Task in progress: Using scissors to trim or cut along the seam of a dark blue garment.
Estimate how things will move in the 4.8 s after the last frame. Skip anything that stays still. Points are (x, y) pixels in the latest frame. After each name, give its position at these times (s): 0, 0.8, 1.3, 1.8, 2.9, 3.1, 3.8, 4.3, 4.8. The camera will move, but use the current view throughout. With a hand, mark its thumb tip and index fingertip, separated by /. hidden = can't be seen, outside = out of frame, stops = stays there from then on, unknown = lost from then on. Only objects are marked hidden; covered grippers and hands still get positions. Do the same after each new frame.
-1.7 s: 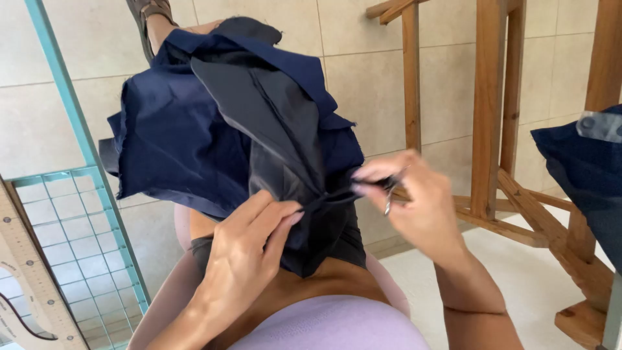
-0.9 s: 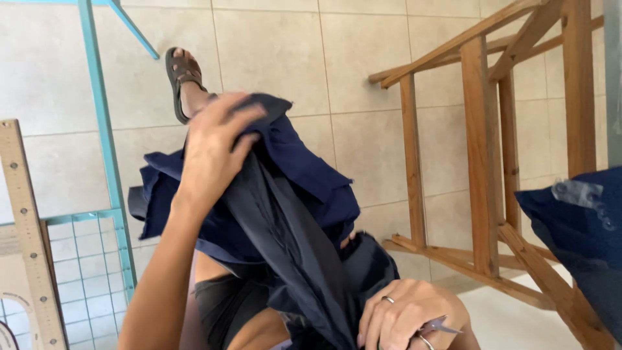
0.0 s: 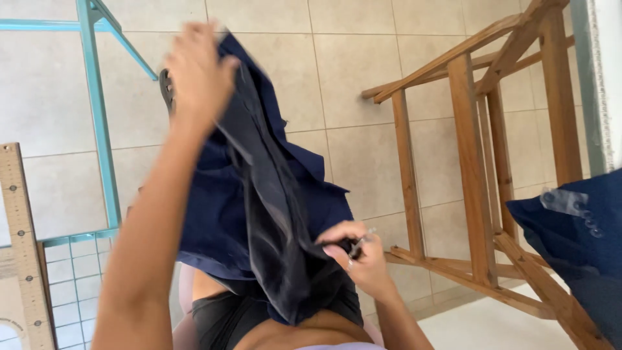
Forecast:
dark blue garment with gray lining: (260, 190) (253, 195) (250, 187) (256, 182) (247, 180) (248, 180) (249, 183) (249, 180) (252, 178)
small metal scissors: (358, 247) (353, 254) (348, 241) (318, 282) (306, 251) (309, 249) (315, 215) (322, 223) (348, 225)
left hand: (236, 59)/(212, 24) (292, 240)/(279, 221) (286, 231)/(288, 228) (290, 230)/(292, 227) (282, 237)/(286, 222) (282, 237)/(288, 222) (276, 235)/(283, 221) (288, 225)/(280, 214) (280, 214)/(287, 211)
right hand: (325, 246)/(326, 243) (322, 249)/(330, 230) (326, 237)/(334, 212) (305, 328)/(282, 292) (284, 281)/(297, 270) (288, 270)/(296, 262) (292, 223)/(297, 218) (298, 220)/(302, 220) (324, 275)/(317, 236)

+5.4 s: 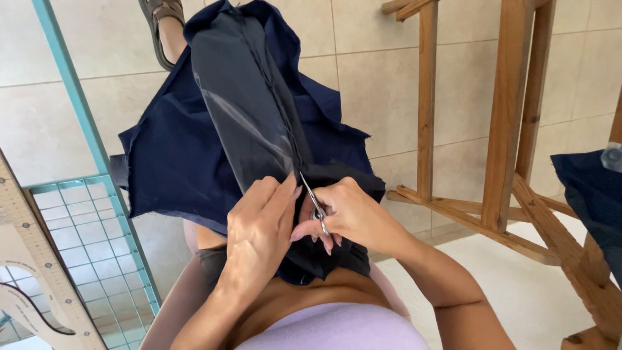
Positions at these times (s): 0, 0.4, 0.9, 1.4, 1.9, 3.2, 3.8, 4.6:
dark blue garment with gray lining: (255, 136) (255, 135) (252, 140) (250, 137) (246, 139) (239, 139) stops
small metal scissors: (316, 204) (325, 204) (337, 159) (345, 166) (353, 252) (322, 201) (314, 200) (316, 199)
left hand: (291, 188)/(299, 179) (292, 187)/(298, 173) (278, 183)/(283, 182) (288, 169)/(291, 167) (287, 172)/(292, 168) (287, 188)/(289, 177) (283, 192)/(288, 172) (278, 193)/(289, 172)
right hand: (287, 238)/(317, 233) (302, 234)/(311, 227) (306, 166)/(311, 156) (318, 169)/(319, 160) (336, 289)/(320, 206) (313, 235)/(317, 209) (310, 226)/(310, 211) (311, 222)/(304, 210)

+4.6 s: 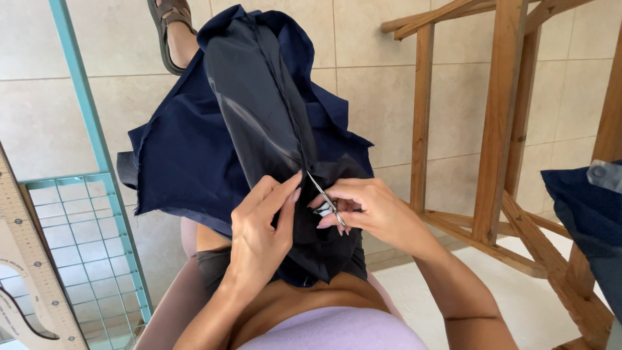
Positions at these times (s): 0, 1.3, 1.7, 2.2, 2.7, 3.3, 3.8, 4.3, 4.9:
dark blue garment with gray lining: (258, 139) (257, 138) (260, 139) (258, 132) (258, 121) (256, 123) (250, 124) (252, 123) (245, 124)
small metal scissors: (327, 200) (338, 209) (327, 159) (338, 170) (372, 178) (318, 193) (318, 194) (330, 197) (331, 162)
left hand: (292, 192)/(304, 172) (292, 192)/(300, 175) (288, 183)/(296, 179) (297, 173)/(297, 172) (299, 169)/(301, 163) (295, 173)/(298, 163) (294, 173)/(296, 168) (293, 175)/(296, 168) (286, 171)/(294, 169)
right hand: (321, 222)/(314, 211) (328, 229)/(327, 212) (312, 170)/(322, 160) (323, 178)/(334, 174) (336, 191)/(349, 176) (311, 209)/(312, 194) (314, 207)/(310, 193) (318, 217)/(317, 197) (310, 160)/(331, 161)

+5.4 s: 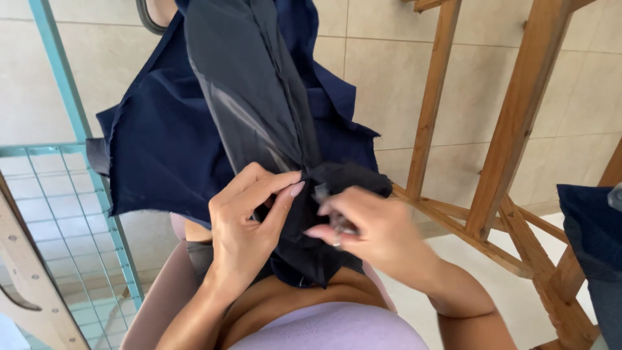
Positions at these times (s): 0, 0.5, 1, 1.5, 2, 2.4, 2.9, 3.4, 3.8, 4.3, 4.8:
dark blue garment with gray lining: (253, 126) (251, 131) (251, 130) (254, 131) (254, 134) (257, 136) (249, 148) (257, 156) (259, 156) (264, 159) (262, 161)
small metal scissors: (333, 216) (327, 200) (328, 198) (330, 199) (332, 201) (336, 213) (340, 190) (365, 222) (377, 215) (338, 243) (338, 232)
left hand: (296, 183)/(301, 174) (294, 187)/(299, 178) (299, 188)/(303, 180) (299, 188)/(304, 182) (302, 192)/(306, 185) (301, 198)/(307, 190) (292, 218)/(294, 212) (304, 249)/(303, 234) (314, 235)/(316, 234) (318, 234)/(319, 232) (317, 235)/(321, 231)
right hand: (312, 240)/(322, 216) (311, 203)/(326, 201) (317, 198)/(328, 195) (317, 200)/(335, 202) (319, 203)/(333, 204) (316, 226)/(336, 222) (311, 201)/(311, 191) (326, 230)/(326, 231) (339, 220)/(340, 218) (316, 265)/(336, 244) (320, 249)/(348, 237)

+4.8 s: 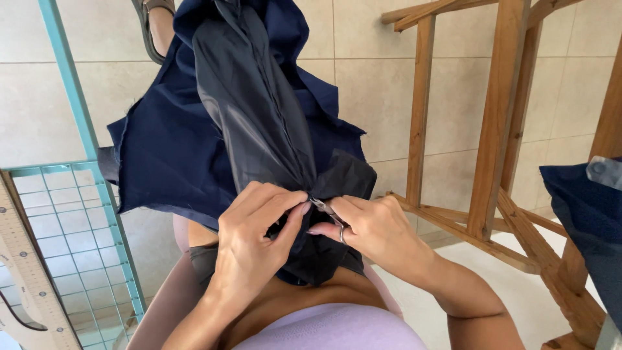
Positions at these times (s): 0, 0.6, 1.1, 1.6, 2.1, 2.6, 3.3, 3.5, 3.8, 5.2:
small metal scissors: (328, 212) (366, 215) (345, 177) (348, 195) (320, 214) (322, 207) (325, 208) (325, 207) (331, 214) (345, 220)
left hand: (304, 202)/(307, 198) (298, 196)/(301, 195) (291, 196)/(297, 197) (295, 193)/(295, 190) (296, 195)/(297, 193) (298, 195)/(300, 195) (297, 193)/(299, 194) (298, 193)/(301, 193) (296, 190)/(298, 191) (232, 47)/(248, 35)
right hand: (312, 230)/(338, 215) (333, 226)/(335, 207) (311, 186)/(320, 188) (320, 186)/(314, 184) (297, 243)/(316, 215) (299, 230)/(319, 211) (302, 225)/(331, 212) (304, 225)/(331, 216) (309, 237)/(327, 225) (326, 215)/(325, 209)

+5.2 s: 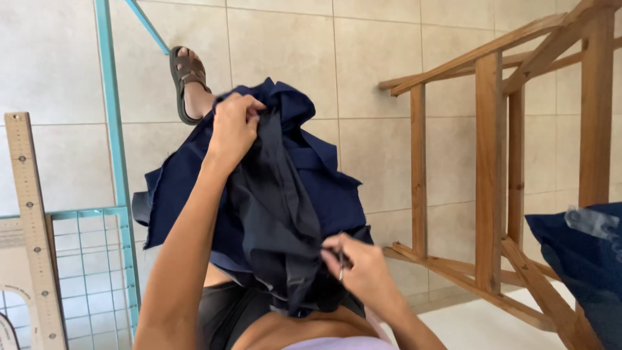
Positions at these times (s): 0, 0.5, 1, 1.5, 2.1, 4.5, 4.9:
dark blue garment with gray lining: (264, 194) (254, 195) (248, 202) (247, 206) (253, 206) (270, 221) (261, 211)
small metal scissors: (341, 261) (334, 236) (345, 249) (352, 254) (323, 279) (353, 269) (357, 252)
left hand: (251, 116)/(264, 108) (313, 238)/(289, 235) (285, 255)/(296, 247) (296, 260)/(296, 262) (299, 265)/(300, 263) outside (324, 277)/(296, 257)
right hand: (323, 255)/(323, 250) (308, 238)/(309, 229) (314, 246)/(313, 247) (319, 251)/(319, 252) (302, 305)/(326, 280) (328, 266)/(335, 279) (327, 256)/(326, 253)

